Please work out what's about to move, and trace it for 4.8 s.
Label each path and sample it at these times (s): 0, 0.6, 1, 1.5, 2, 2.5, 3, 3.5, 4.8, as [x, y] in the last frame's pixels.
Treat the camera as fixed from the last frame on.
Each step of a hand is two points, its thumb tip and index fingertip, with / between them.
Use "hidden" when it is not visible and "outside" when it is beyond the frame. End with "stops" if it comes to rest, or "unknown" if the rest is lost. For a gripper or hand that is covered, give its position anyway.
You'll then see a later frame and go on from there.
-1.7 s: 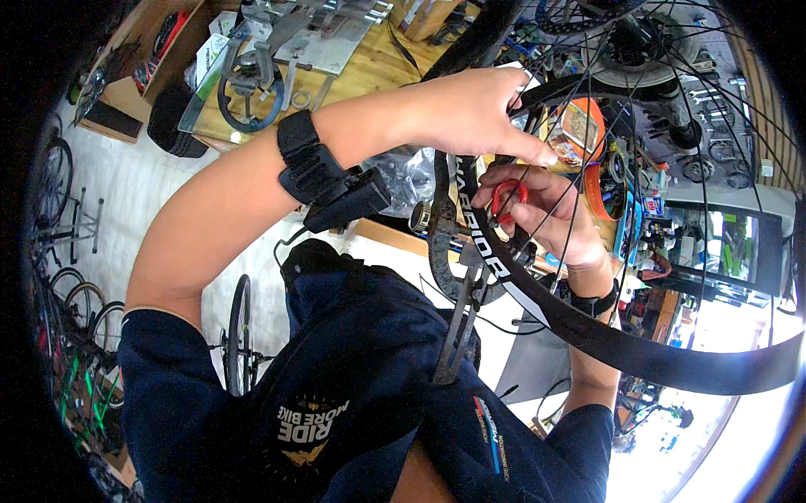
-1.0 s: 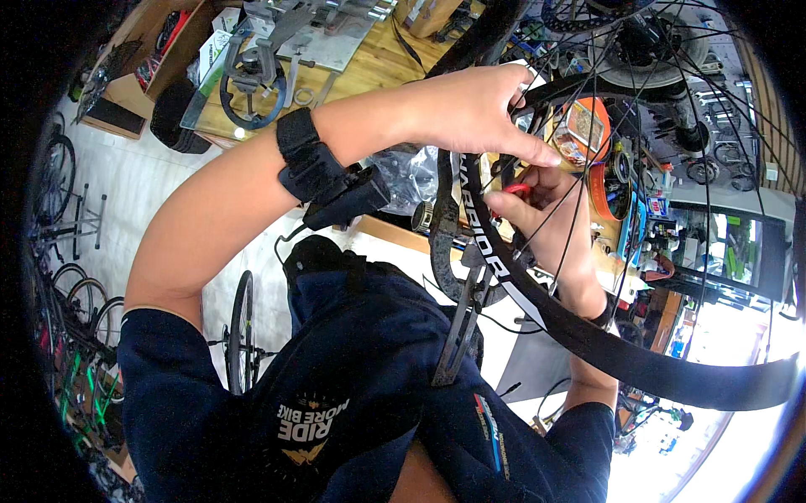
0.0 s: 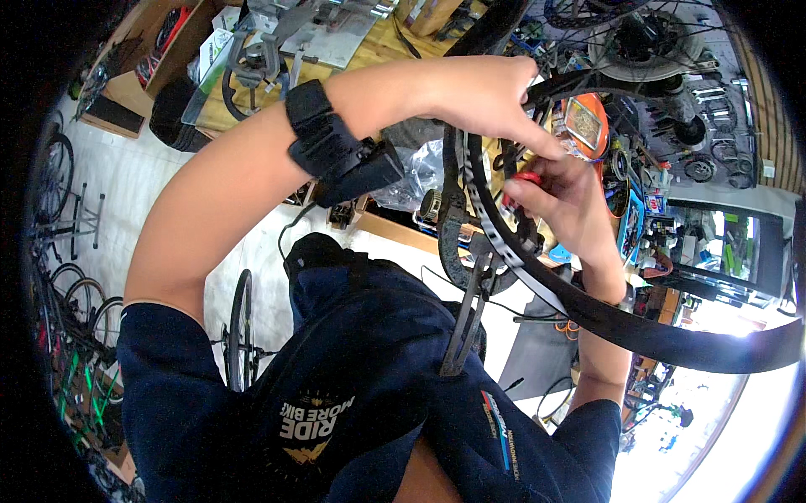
black spoked bicycle wheel: [554, 292] [558, 304] [552, 296] [553, 293] [555, 298] [555, 310] stops
red spoke wrench: [520, 187] [578, 170] [581, 188] [585, 196] [582, 197] [579, 200] [575, 202] [575, 203] [532, 194]
left hand: [548, 156]/[525, 84] [568, 137]/[532, 114] [574, 85]/[576, 86] [648, 156]/[623, 100] [566, 115]/[545, 105] [533, 89]/[523, 85] [580, 148]/[562, 137] [540, 124]/[527, 111] [547, 148]/[534, 111]
right hand: [506, 189]/[515, 190] [582, 166]/[579, 164] [587, 185]/[582, 181] [591, 192]/[586, 189] [589, 195]/[583, 192] [585, 197]/[581, 194] [581, 201]/[577, 202] [581, 201]/[579, 202] [528, 185]/[527, 152]

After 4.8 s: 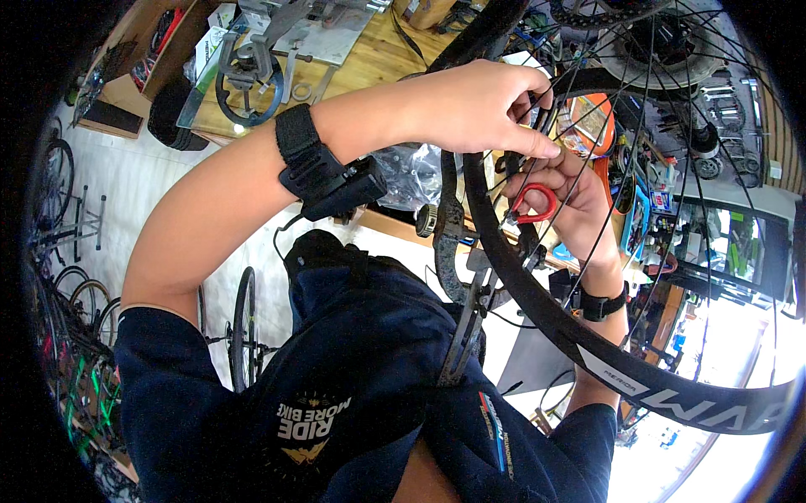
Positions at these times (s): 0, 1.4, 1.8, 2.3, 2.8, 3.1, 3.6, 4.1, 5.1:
red spoke wrench: [534, 202] [526, 212] [544, 225] [553, 239] [579, 254] [512, 169] [513, 188] [545, 232] [499, 160]
left hand: [550, 156]/[536, 113] [561, 160]/[543, 119] [569, 167]/[548, 126] [583, 178]/[543, 135] [607, 189]/[552, 134] [538, 131]/[530, 84] [542, 147]/[528, 98] [577, 175]/[544, 124] [528, 124]/[523, 76]
right hand: [530, 194]/[529, 157] [567, 223]/[499, 184] [554, 240]/[519, 212] [559, 236]/[542, 216] [588, 251]/[561, 229] [500, 173]/[503, 169] [508, 192]/[506, 169] [550, 229]/[526, 212] [493, 162]/[500, 161]

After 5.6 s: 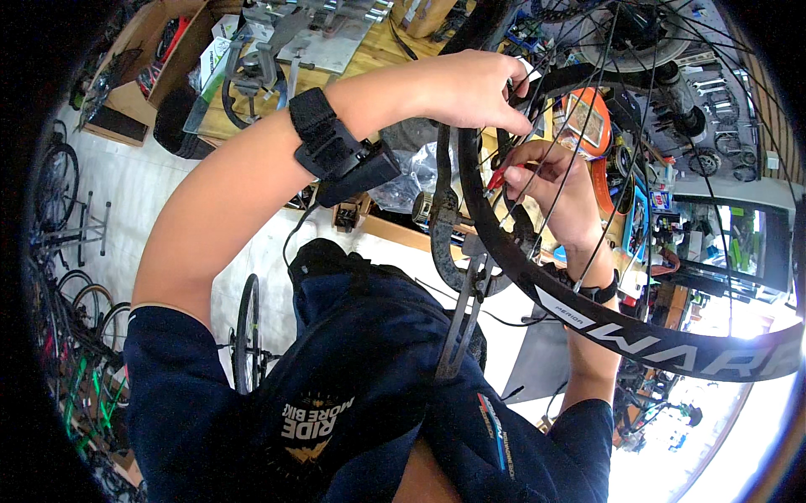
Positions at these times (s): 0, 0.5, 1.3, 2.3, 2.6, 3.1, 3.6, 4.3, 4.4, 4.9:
red spoke wrench: [499, 177] [584, 150] [579, 218] [577, 225] [574, 225] [573, 231] [569, 231] stops
left hand: [526, 133]/[511, 97] [541, 137]/[515, 104] [549, 78]/[534, 54] [750, 147]/[664, 91] [622, 132]/[613, 100] [542, 96]/[529, 100] [606, 126]/[579, 135] [548, 114]/[526, 114] [547, 115]/[524, 115] [533, 101]/[514, 95]
right hand: [505, 172]/[509, 167] [593, 146]/[589, 146] [590, 217]/[586, 219] [588, 225]/[584, 227] [587, 223]/[581, 226] [585, 229]/[579, 231] [582, 229]/[577, 231] [578, 227]/[573, 230] stops

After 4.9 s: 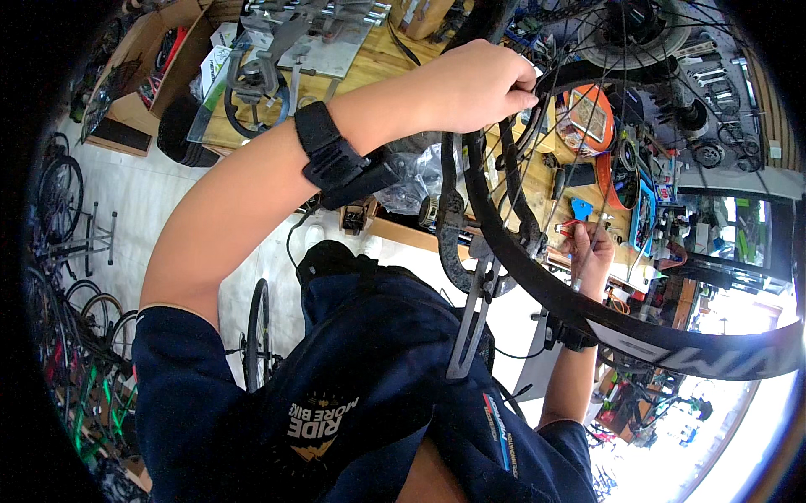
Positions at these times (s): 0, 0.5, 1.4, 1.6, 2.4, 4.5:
red spoke wrench: [569, 228] [571, 226] [550, 206] [530, 197] [515, 196] [573, 190]
left hand: [533, 102]/[514, 96] [567, 126]/[537, 127] [559, 126]/[534, 126] [558, 126]/[535, 122] [560, 126]/[537, 122] [528, 104]/[517, 106]
right hand: [580, 224]/[575, 228] [583, 226]/[577, 228] [557, 196]/[550, 181] [534, 184]/[530, 176] [542, 194]/[502, 167] [584, 180]/[577, 180]

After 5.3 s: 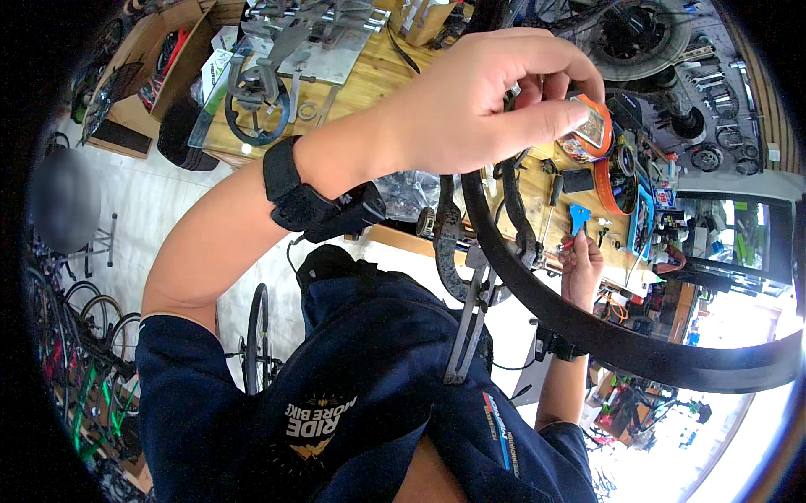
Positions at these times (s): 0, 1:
black spoked bicycle wheel: [554, 313] [508, 110]
right hand: [582, 235]/[575, 241] [517, 218]/[519, 222]

